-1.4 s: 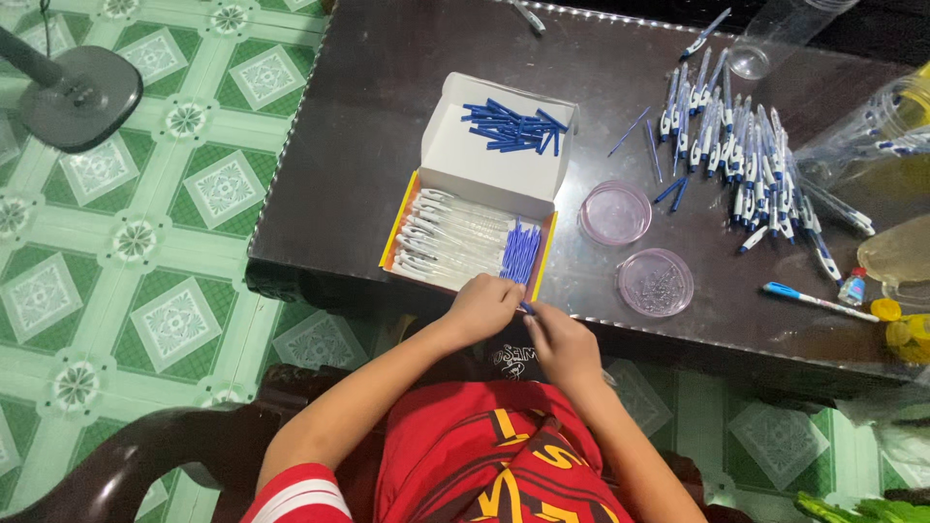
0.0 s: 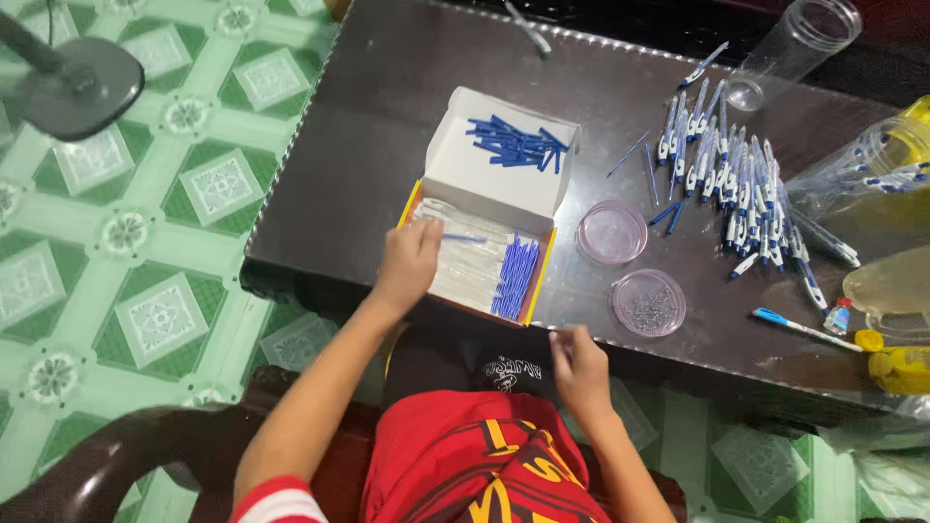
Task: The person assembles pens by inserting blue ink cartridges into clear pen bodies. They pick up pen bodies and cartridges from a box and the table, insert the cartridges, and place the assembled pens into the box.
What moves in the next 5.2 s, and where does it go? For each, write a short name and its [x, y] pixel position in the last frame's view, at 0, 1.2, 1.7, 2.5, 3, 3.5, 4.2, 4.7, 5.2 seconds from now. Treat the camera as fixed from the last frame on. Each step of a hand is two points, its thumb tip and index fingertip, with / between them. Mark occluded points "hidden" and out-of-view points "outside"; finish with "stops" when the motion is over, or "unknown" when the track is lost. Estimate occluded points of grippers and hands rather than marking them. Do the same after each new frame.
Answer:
clear pen body with white clip: [564, 346] [603, 396] [592, 398] [692, 354] [671, 318] [470, 233] [463, 221] stops
thin blue ink cartridge: hidden hidden [522, 360] [524, 259] hidden hidden hidden hidden hidden
left hand: [438, 222]/[433, 248] [536, 366]/[537, 373] [491, 343]/[502, 333] [530, 252]/[526, 233] [428, 261]/[433, 257] [400, 271]/[403, 270] [460, 354]/[451, 351] [463, 344]/[460, 338] [482, 349]/[482, 351]
right hand: [553, 336]/[556, 339] [554, 391]/[547, 382] [563, 385]/[555, 376] [687, 343]/[691, 328] [662, 320]/[672, 320] [467, 237]/[467, 220] [703, 242]/[711, 248] [683, 194]/[704, 210] [732, 233]/[731, 247]

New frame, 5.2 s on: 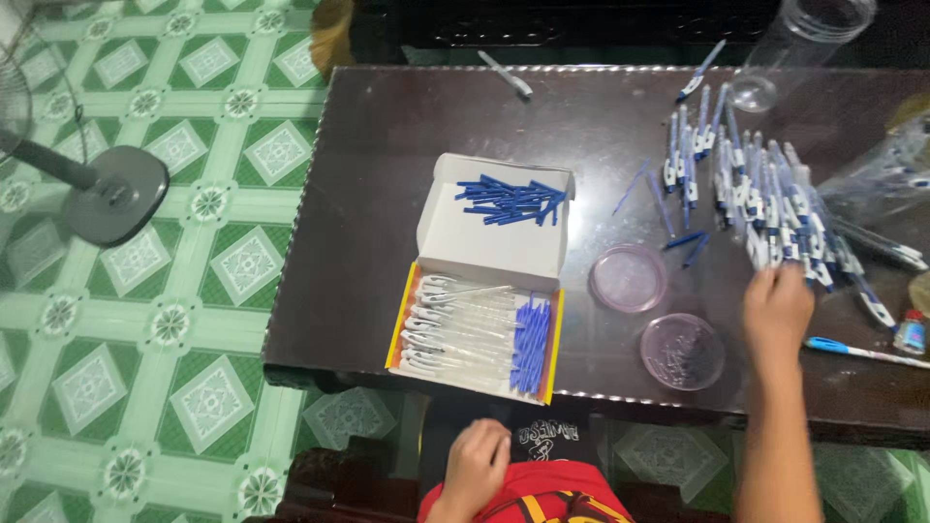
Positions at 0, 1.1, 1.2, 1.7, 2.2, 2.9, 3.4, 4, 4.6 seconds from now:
clear pen body with white clip: [775, 253] outside outside [514, 500] [505, 501] [500, 460] [473, 452] [436, 475] [459, 442]
dark blue pen plunger: hidden hidden outside [601, 371] [583, 291] hidden hidden hidden hidden
left hand: [505, 438]/[505, 439] outside outside [523, 485]/[545, 487] [517, 486]/[536, 482] [514, 463]/[510, 441] [517, 463]/[525, 437] [483, 450]/[492, 427] [508, 422]/[516, 405]
right hand: [768, 268]/[770, 283] outside outside [630, 383]/[627, 376] [598, 310]/[601, 307] [514, 450]/[504, 437] [528, 448]/[525, 439] [607, 320]/[601, 334] [564, 360]/[576, 343]

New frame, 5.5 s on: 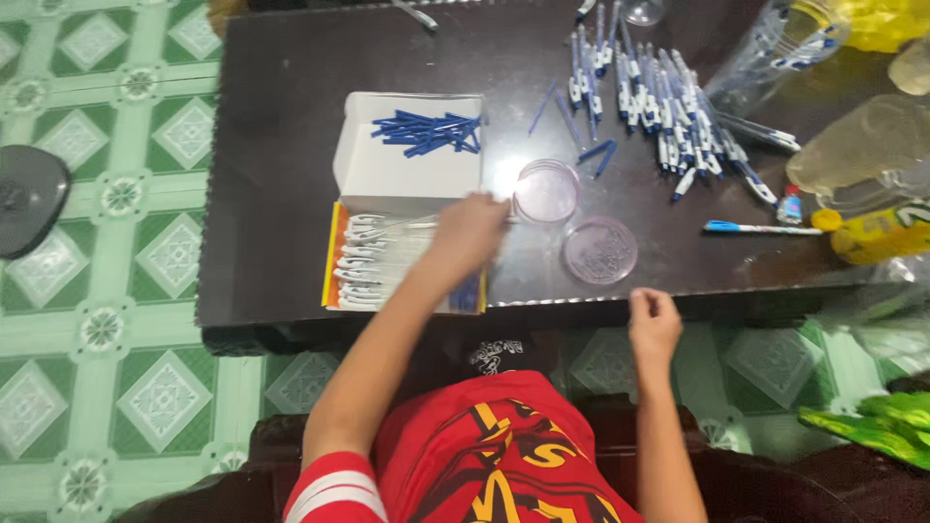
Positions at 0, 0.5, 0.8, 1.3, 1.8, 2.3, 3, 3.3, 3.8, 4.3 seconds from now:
clear pen body with white clip: [472, 227] [357, 206] [350, 228] hidden hidden hidden hidden hidden hidden hidden
clear pen body with white clip: [687, 179] [687, 179] [687, 179] [687, 179] [692, 178] [598, 295] [474, 365] [483, 383] [436, 398] [407, 385]
dark blue pen plunger: hidden hidden hidden hidden hidden hidden [537, 352] [534, 327] [530, 282] hidden
left hand: [504, 225]/[509, 211] [362, 196]/[350, 178] [350, 227]/[341, 209] [335, 271]/[340, 256] [309, 358]/[312, 348] [529, 366]/[538, 349] [517, 366]/[516, 337] [507, 377]/[534, 362] [459, 384]/[489, 365] [431, 369]/[449, 345]
right hand: [637, 291]/[639, 290] [633, 280]/[634, 280] [637, 279]/[637, 278] [676, 207]/[677, 205] [686, 184]/[696, 192] [613, 317]/[619, 314] [540, 343]/[561, 370] [534, 361]/[548, 374] [570, 276]/[567, 277] [456, 230]/[459, 225]

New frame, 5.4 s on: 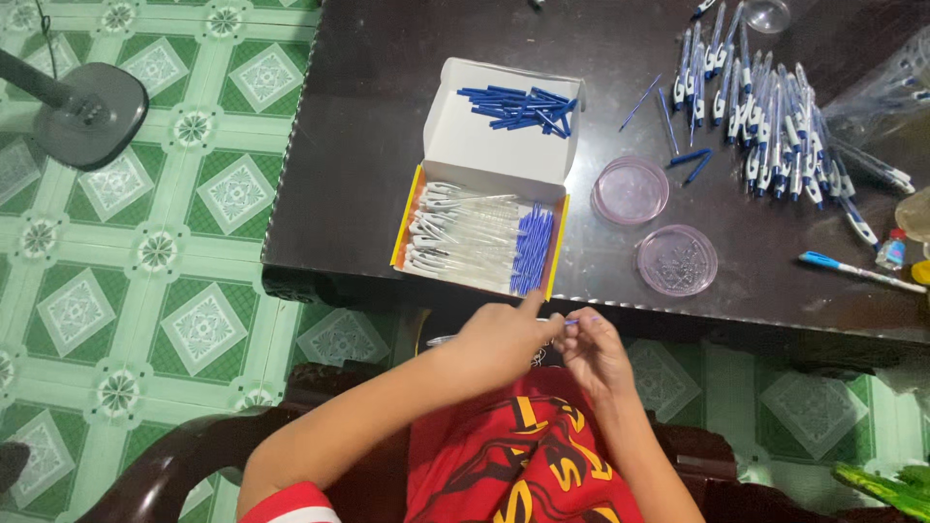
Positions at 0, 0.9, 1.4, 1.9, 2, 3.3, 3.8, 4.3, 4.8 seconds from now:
clear pen body with white clip: [494, 333] [473, 341] [519, 338] [506, 344] [492, 326] hidden hidden hidden hidden
clear pen with white clip and blue plunger: hidden hidden hidden hidden hidden [762, 161] [765, 226] [769, 241] [730, 245]
thin blue ink cartridge: [568, 323] [541, 251] hidden hidden hidden hidden hidden hidden hidden
left hand: [530, 337]/[555, 323] [486, 338]/[499, 317] [550, 340]/[569, 314] [537, 344]/[553, 319] [530, 320]/[547, 294] [428, 256]/[432, 240] [434, 255]/[434, 246] [462, 266]/[465, 252] [517, 235]/[514, 207]
right hand: [580, 314]/[570, 315] [547, 235]/[570, 192] [566, 315]/[545, 322] [566, 323]/[556, 325] [587, 310]/[579, 308] [747, 187]/[762, 197] [784, 263]/[764, 266] [770, 299]/[756, 301] [738, 311]/[718, 312]

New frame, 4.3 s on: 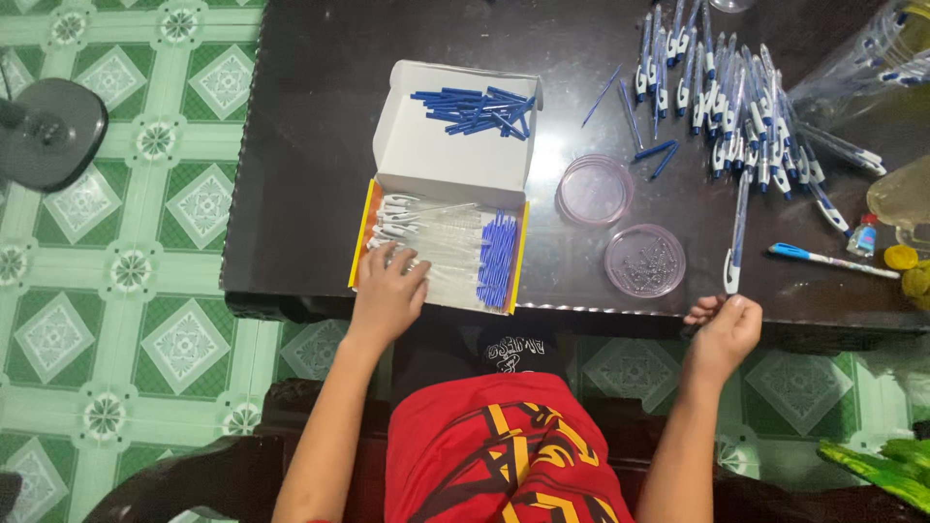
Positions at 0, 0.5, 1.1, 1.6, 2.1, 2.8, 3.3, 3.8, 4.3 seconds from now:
clear pen with white clip and blue plunger: [738, 237] [696, 245] [656, 262] [635, 269] [643, 276] [634, 279] [623, 277] stops
left hand: [424, 281]/[426, 266] [480, 244]/[477, 215] [459, 240]/[450, 228] [494, 247]/[459, 206] [478, 241]/[460, 201] [476, 263]/[459, 214] [472, 284]/[458, 220] [465, 288]/[452, 226] [465, 296]/[458, 226]
right hand: [741, 297]/[727, 298] [706, 315]/[686, 315] [674, 324]/[654, 328] [654, 326]/[634, 330] [659, 332]/[639, 336] [651, 333]/[633, 337] [641, 330]/[624, 334] stops

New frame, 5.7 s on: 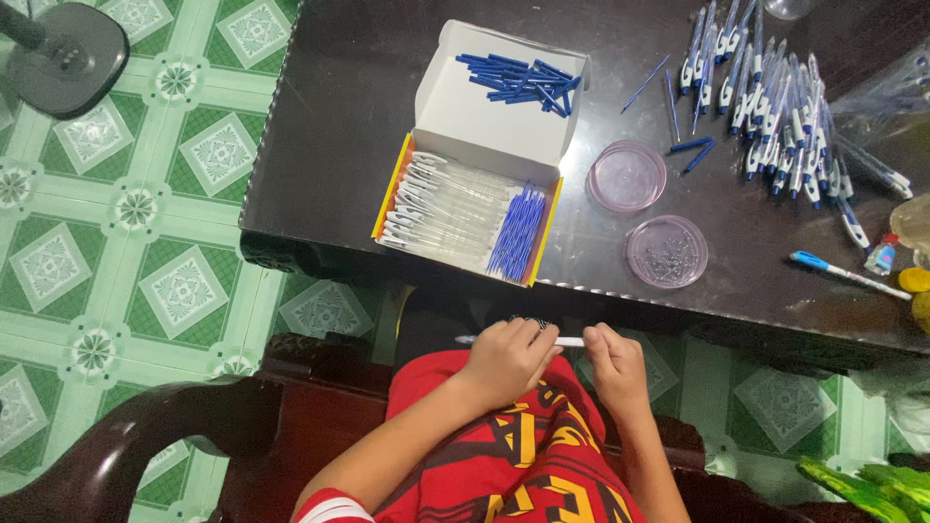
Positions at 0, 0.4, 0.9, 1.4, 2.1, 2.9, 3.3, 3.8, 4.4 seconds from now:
clear pen with white clip and blue plunger: [530, 341] [543, 368] [528, 385] [471, 355] [475, 352] [487, 467] [478, 426] [494, 352] [497, 461]
left hand: [559, 350]/[558, 332] [554, 361]/[565, 372] [531, 378]/[564, 373] [506, 351]/[515, 331] [497, 343]/[508, 345] [492, 466]/[475, 465] [500, 428]/[480, 430] [517, 353]/[524, 352] [520, 443]/[485, 453]
right hand: [591, 330]/[596, 361] [582, 343]/[588, 369] [584, 362]/[582, 364] [523, 333]/[535, 337] [516, 332]/[524, 339] [532, 473]/[531, 462] [512, 458]/[504, 433] [524, 323]/[551, 340] [529, 461]/[572, 443]

